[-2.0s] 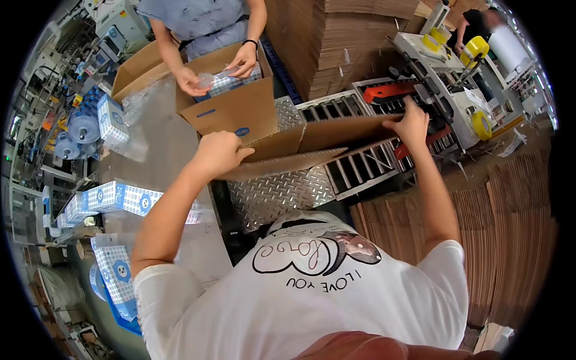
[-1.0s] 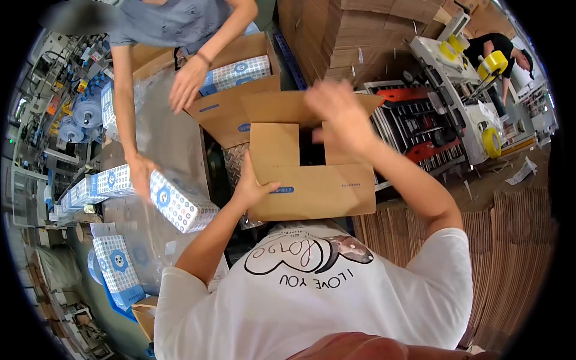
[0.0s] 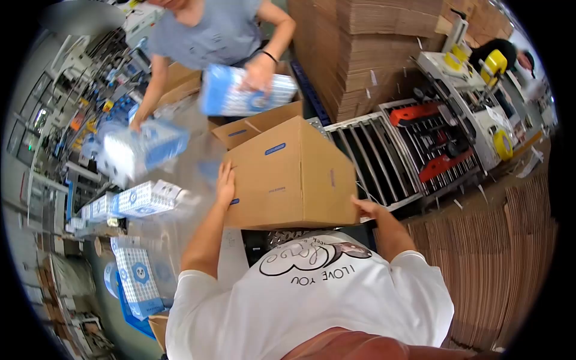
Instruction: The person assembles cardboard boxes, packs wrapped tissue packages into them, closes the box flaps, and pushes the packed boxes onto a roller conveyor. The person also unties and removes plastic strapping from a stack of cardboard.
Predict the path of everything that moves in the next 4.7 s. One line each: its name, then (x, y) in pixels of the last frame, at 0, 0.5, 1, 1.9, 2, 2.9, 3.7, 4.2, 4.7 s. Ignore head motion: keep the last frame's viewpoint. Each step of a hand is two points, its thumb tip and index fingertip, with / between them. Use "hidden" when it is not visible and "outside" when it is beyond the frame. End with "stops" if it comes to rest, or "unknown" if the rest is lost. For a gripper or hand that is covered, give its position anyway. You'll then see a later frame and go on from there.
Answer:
brown cardboard box: (290, 178) (312, 188) (324, 206) (274, 210) (279, 201) (306, 183) (316, 196) (311, 222) (320, 199)
bunch of white plastic straps: hidden hidden hidden (354, 199) (371, 182) hidden hidden hidden hidden
left hand: (232, 172)/(229, 161) (248, 173)/(252, 171) (281, 210)/(268, 200) (236, 223)/(230, 195) (241, 222)/(236, 193) (271, 209)/(259, 186) (298, 227)/(285, 210) (268, 250)/(254, 239) (242, 207)/(239, 204)
right hand: (353, 196)/(351, 207) (264, 241)/(258, 231) (364, 194)/(377, 178) (358, 200)/(358, 199) (373, 179)/(373, 181) unknown

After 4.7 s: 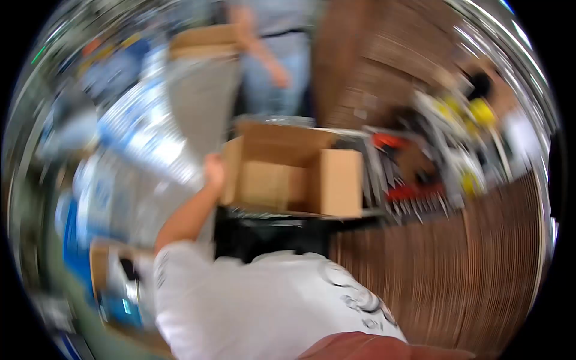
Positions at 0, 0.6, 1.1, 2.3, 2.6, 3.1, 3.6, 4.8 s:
brown cardboard box: (288, 173) (273, 156) stops
bunch of white plastic straps: hidden hidden outside outside (445, 357) outside outside outside
left hand: (218, 160)/(216, 157) (438, 306)/(453, 302) outside (391, 353)/(386, 351) (406, 354)/(402, 353) outside outside outside

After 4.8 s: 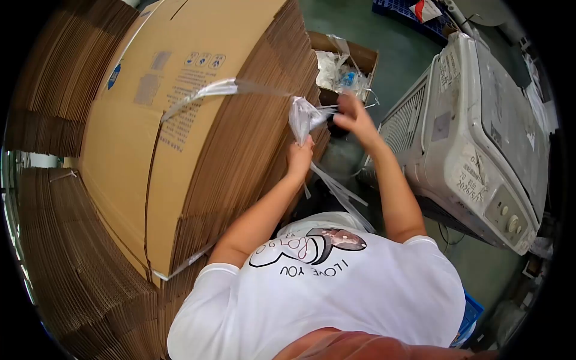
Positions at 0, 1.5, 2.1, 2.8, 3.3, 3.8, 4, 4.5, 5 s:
left hand: (318, 143)/(318, 147) (267, 287)/(264, 282) outside outside outside outside outside outside outside
right hand: (337, 114)/(345, 91) (293, 213)/(292, 211) outside outside outside outside outside outside outside

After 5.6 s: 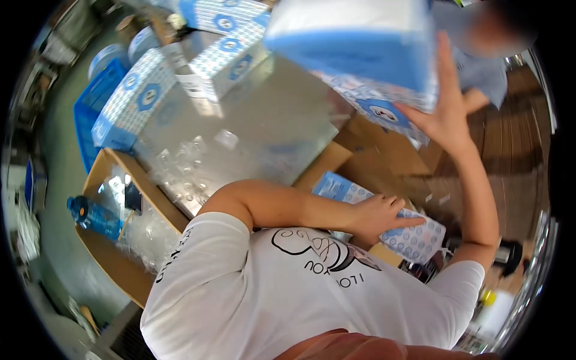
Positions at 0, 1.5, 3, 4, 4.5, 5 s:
brown cardboard box: (364, 193) (364, 193) (364, 193) (364, 193) (364, 193) (349, 216)
blue and white tissue package: (385, 218) (312, 208) hidden hidden hidden hidden
blue and white tissue package: (360, 63) hidden hidden (348, 246) stops
blue and white tissue package: hidden (211, 25) (186, 20) (259, 118) (355, 208) (350, 217)
blue and white tissue package: hidden hidden (224, 21) (287, 83) (419, 187) (371, 199)
left hand: (378, 235)/(422, 216) (177, 137)/(175, 131) (191, 54)/(179, 38) (261, 132)/(276, 107) (354, 220)/(376, 204) (339, 195)/(353, 181)
right hand: (400, 98)/(427, 50) (255, 139)/(261, 147) (221, 58)/(232, 43) (297, 90)/(302, 47) (428, 224)/(464, 204) (373, 215)/(381, 201)

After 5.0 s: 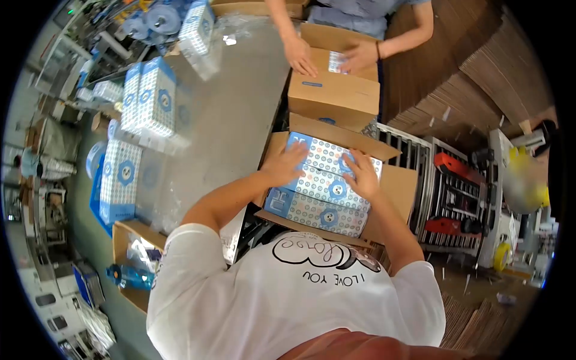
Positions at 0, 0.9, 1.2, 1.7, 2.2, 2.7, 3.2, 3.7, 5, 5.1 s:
brown cardboard box: (333, 184) (358, 190) (363, 188) (368, 185) (400, 188) (414, 183) (427, 183) (462, 189) (469, 203) (469, 203)
blue and white tissue package: (326, 186) (355, 189) (355, 189) hidden hidden hidden hidden hidden hidden hidden
blue and white tissue package: (333, 157) (365, 167) (365, 167) hidden hidden hidden hidden hidden hidden hidden
left hand: (300, 171)/(306, 150) (335, 206)/(336, 183) (327, 171)/(328, 162) (326, 155)/(329, 138) (360, 173)/(343, 151) (382, 171)/(368, 150) (399, 174)/(383, 159) (441, 179)/(434, 160) (317, 184)/(318, 163) (305, 166)/(305, 142)
right hand: (349, 172)/(348, 154) (357, 242)/(367, 205) (376, 197)/(389, 165) (394, 195)/(407, 186) (415, 179)/(426, 171) (425, 174)/(434, 165) (432, 169)/(442, 159) (460, 181)/(469, 173) unknown

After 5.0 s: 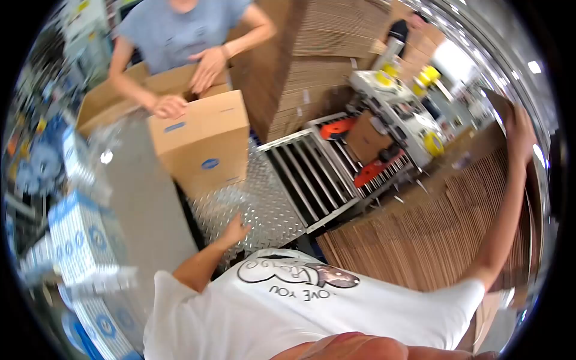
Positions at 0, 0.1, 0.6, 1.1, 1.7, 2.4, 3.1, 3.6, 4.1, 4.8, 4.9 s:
brown cardboard box: (504, 112) (474, 123) (270, 199) (274, 199) (269, 196) (284, 194) (277, 186) (275, 197) (272, 205) (204, 247) (204, 247)
blue and white tissue package: hidden hidden hidden hidden hidden (118, 267) (118, 267) (118, 267) (118, 267) (101, 326) (96, 340)
left hand: (248, 227)/(236, 212) (228, 221)/(214, 204) (237, 193)/(228, 187) (232, 193)/(217, 208) (223, 185)/(213, 177) (252, 189)/(210, 174) (209, 214)/(213, 212) (221, 208)/(208, 194) (240, 231)/(224, 226) (165, 303)/(134, 290) (155, 312)/(122, 285)
right hand: (508, 111)/(513, 112) (487, 151)/(504, 153) (376, 137)/(379, 124) (335, 151)/(364, 136) (318, 196)/(308, 164) (283, 194)/(277, 168) (343, 171)/(335, 174) (299, 195)/(293, 170) (305, 200)/(309, 183) (162, 253)/(153, 247) (117, 254)/(107, 246)

